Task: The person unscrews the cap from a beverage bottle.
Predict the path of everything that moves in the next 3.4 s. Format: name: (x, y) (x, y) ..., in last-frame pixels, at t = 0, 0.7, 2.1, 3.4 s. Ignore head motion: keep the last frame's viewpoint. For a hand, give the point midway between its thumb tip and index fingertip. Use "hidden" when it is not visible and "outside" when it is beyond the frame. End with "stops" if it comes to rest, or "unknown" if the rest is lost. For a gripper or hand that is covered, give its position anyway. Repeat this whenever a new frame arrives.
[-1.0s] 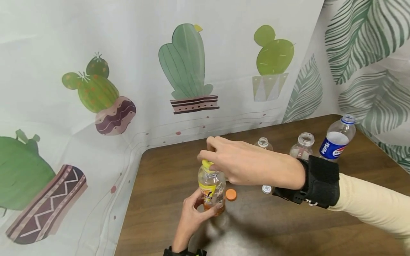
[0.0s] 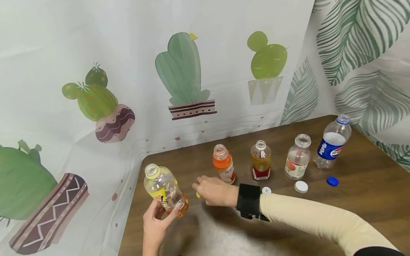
clear bottle with yellow label: (166, 191) (166, 189) (181, 184) (187, 175)
yellow bottle cap: (198, 194) (196, 210) stops
left hand: (174, 199) (172, 198) (187, 192) (180, 187)
right hand: (197, 194) (193, 208) (180, 162) (179, 157)

